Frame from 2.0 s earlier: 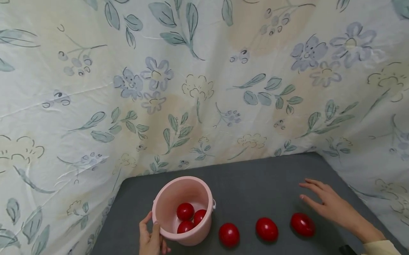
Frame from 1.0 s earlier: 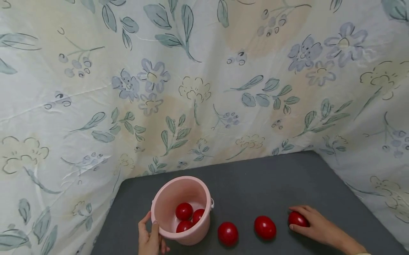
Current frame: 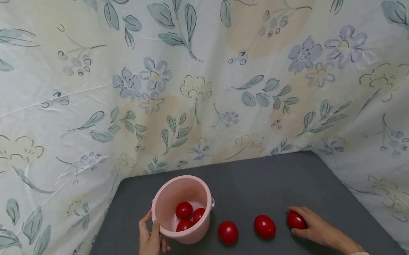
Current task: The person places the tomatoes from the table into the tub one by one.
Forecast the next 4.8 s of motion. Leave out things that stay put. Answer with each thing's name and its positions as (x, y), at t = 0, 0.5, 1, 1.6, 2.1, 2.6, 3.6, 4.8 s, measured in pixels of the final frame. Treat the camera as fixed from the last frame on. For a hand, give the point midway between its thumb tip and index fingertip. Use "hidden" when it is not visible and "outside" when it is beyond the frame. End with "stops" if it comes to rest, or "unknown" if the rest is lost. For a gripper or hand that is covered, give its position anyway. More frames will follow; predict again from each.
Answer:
red tomato: (297, 221) (298, 224) (298, 218) (297, 218) (303, 193) (307, 159) (250, 143) (184, 176)
right hand: (291, 221) (292, 223) (291, 218) (291, 217) (296, 192) (300, 159) (245, 146) (181, 182)

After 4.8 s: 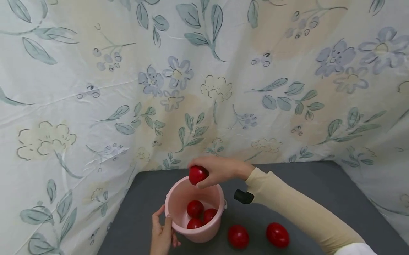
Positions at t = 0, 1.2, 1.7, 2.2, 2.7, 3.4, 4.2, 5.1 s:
red tomato: (199, 175) (197, 210) (200, 215) (199, 217) (199, 217) (198, 218) (202, 219) (202, 219)
right hand: (195, 180) (195, 217) (199, 222) (196, 224) (198, 223) (194, 225) (202, 184) (275, 179)

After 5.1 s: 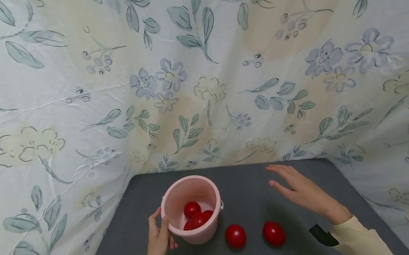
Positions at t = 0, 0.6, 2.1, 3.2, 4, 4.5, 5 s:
red tomato: (274, 234) (274, 234) (271, 231) (272, 207) (268, 168) (265, 153) (250, 155)
right hand: (268, 178) (264, 213) (267, 237) (267, 209) (267, 169) (263, 154) (251, 156)

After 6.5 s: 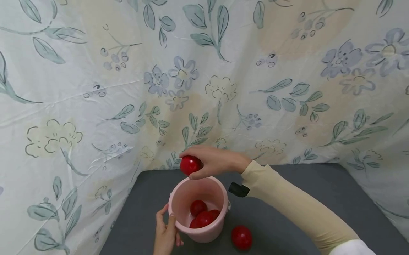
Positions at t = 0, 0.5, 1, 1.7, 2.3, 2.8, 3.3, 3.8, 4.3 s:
red tomato: (191, 166) (183, 183) (188, 209) (186, 214) (184, 215) (184, 215) (185, 215) (190, 213) (190, 213)
right hand: (187, 170) (181, 189) (188, 216) (187, 223) (188, 225) unknown

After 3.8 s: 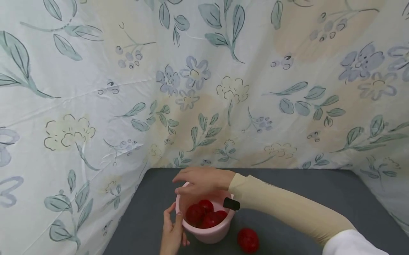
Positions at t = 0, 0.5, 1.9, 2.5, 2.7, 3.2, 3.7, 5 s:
red tomato: (249, 240) (249, 240) (249, 240) (249, 240) (249, 240) (249, 240) (249, 240) (258, 209)
right hand: (178, 192) (204, 173) (244, 169) (250, 199) (250, 211) (248, 233) (246, 243) (255, 213)

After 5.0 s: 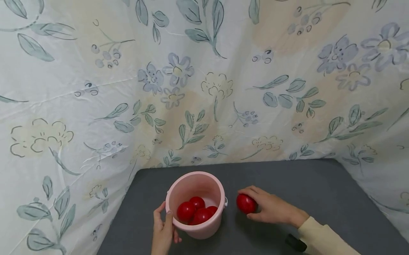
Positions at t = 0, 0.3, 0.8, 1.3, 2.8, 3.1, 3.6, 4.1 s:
red tomato: (247, 203) (249, 187) (247, 164) (233, 154) (198, 196) (201, 201) stops
right hand: (243, 207) (246, 190) (244, 166) (229, 156) (197, 199) (203, 205) stops

